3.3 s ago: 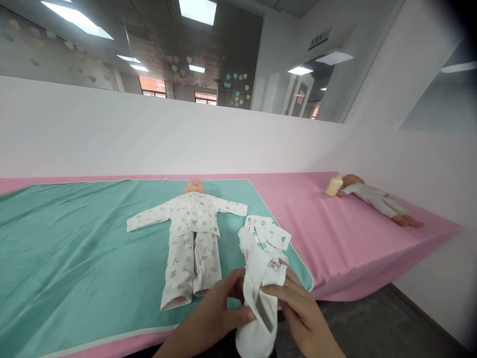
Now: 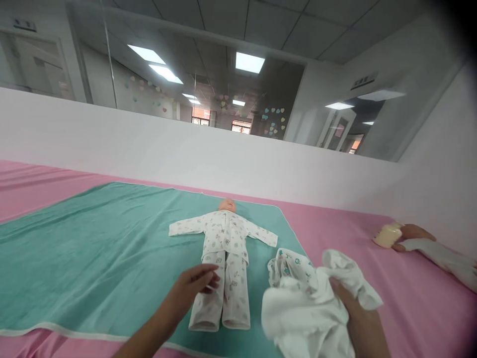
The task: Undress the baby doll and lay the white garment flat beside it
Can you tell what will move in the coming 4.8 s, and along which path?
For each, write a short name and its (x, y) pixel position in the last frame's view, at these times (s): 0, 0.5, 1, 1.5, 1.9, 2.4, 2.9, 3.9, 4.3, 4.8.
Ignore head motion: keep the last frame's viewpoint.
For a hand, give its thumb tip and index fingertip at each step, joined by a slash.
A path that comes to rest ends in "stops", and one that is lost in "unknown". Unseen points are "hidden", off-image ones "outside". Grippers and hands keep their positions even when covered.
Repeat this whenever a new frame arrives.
white baby garment: (313, 310) (278, 259) stops
left hand: (214, 271)/(220, 270) (223, 217)/(227, 217) (220, 215)/(228, 210) (221, 217)/(227, 215) (222, 224)/(227, 219) (221, 226)/(230, 219) (219, 223)/(226, 218) stops
right hand: (326, 282)/(327, 273) (263, 240)/(265, 229) (226, 211)/(227, 215) (225, 217)/(227, 222) (227, 222)/(228, 225) (231, 221)/(231, 228) (225, 223)/(229, 226) (228, 223)/(228, 226) (230, 220)/(229, 224) (232, 218)/(231, 222)

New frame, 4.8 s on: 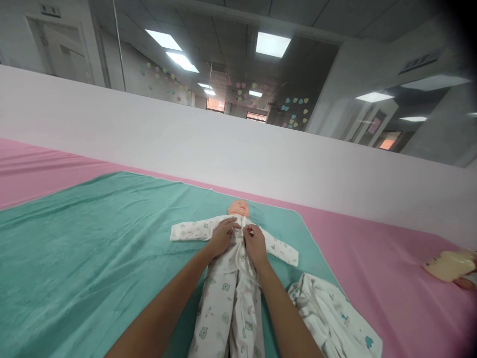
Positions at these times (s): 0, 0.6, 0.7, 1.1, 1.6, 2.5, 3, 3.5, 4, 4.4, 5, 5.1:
printed baby wrap top: (237, 245) (237, 244) (237, 245) (238, 245) (237, 245) (237, 245) (237, 245) (237, 244) (238, 244) (239, 245) (236, 236) (238, 235)
left hand: (229, 230)/(241, 228) (230, 230)/(241, 226) (230, 229)/(241, 226) (230, 232)/(242, 228) (230, 232)/(242, 228) (230, 232)/(242, 227) (231, 230)/(240, 227) (231, 230)/(240, 228) (230, 230)/(241, 230) (229, 234)/(244, 235) (232, 247)/(244, 243) (231, 247)/(245, 242)
right hand: (246, 228)/(244, 232) (246, 231)/(244, 233) (245, 231)/(244, 232) (246, 230)/(246, 230) (245, 230)/(246, 231) (242, 230)/(242, 232) (243, 230)/(242, 232) (242, 233)/(242, 232) (244, 232)/(245, 229) (251, 229)/(255, 233) (235, 249)/(241, 255) (236, 249)/(240, 251)

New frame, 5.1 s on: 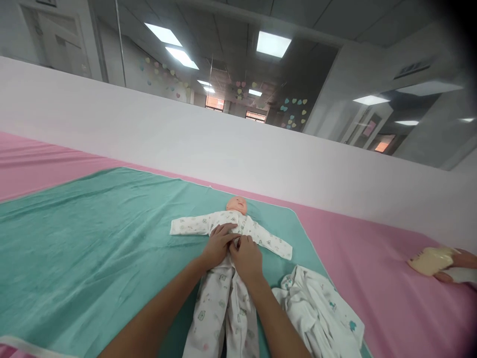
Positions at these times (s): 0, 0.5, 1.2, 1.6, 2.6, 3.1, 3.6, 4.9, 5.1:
printed baby wrap top: (236, 230) (237, 232) (237, 234) (237, 234) (236, 235) (233, 236) (231, 238) stops
left hand: (229, 241)/(242, 237) (228, 240)/(241, 237) (230, 240)/(240, 240) (230, 239)/(239, 239) (233, 244)/(233, 243) (211, 233)/(212, 234) (178, 223)/(180, 221) (184, 238)/(182, 229) (187, 231)/(185, 227)
right hand: (234, 243)/(238, 245) (240, 243)/(238, 247) (242, 244)/(240, 249) (243, 241)/(240, 244) (244, 238)/(244, 245) (251, 240)/(254, 248) (298, 247)/(296, 255) (270, 255)/(280, 246) (274, 260)/(279, 246)

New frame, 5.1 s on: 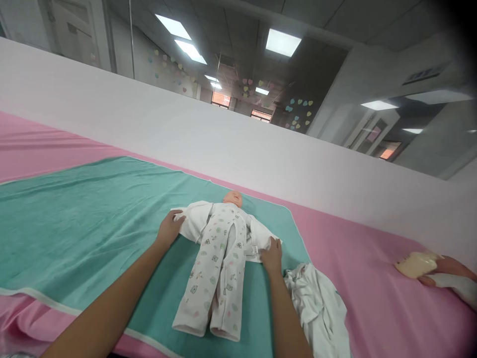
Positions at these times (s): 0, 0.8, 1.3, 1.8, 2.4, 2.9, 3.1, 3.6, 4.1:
left hand: (185, 217)/(183, 213) (170, 211)/(170, 211) (171, 220)/(172, 214) (210, 235)/(215, 223) (203, 227)/(205, 226) (208, 236)/(214, 225) (212, 242)/(220, 229) stops
right hand: (264, 250)/(270, 238) (286, 256)/(288, 243) (281, 254)/(284, 239) (244, 241)/(244, 226) (246, 244)/(251, 230) (242, 243)/(244, 230) (238, 244)/(238, 233) stops

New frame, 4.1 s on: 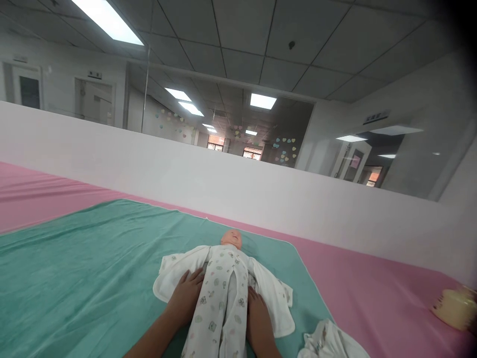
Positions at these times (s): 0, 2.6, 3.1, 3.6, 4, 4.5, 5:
printed baby wrap top: (225, 273) (225, 273) (227, 270) (225, 269) (208, 276) (207, 276) (256, 291)
baby doll: (224, 293) (224, 293) (220, 301) (225, 298) (235, 297) (226, 300) (228, 303)
left hand: (208, 298)/(216, 278) (206, 279)/(211, 269) (200, 260)/(200, 252) (191, 255)/(195, 246) (186, 261)/(190, 245) (191, 261)/(194, 256) (205, 259)/(209, 253)

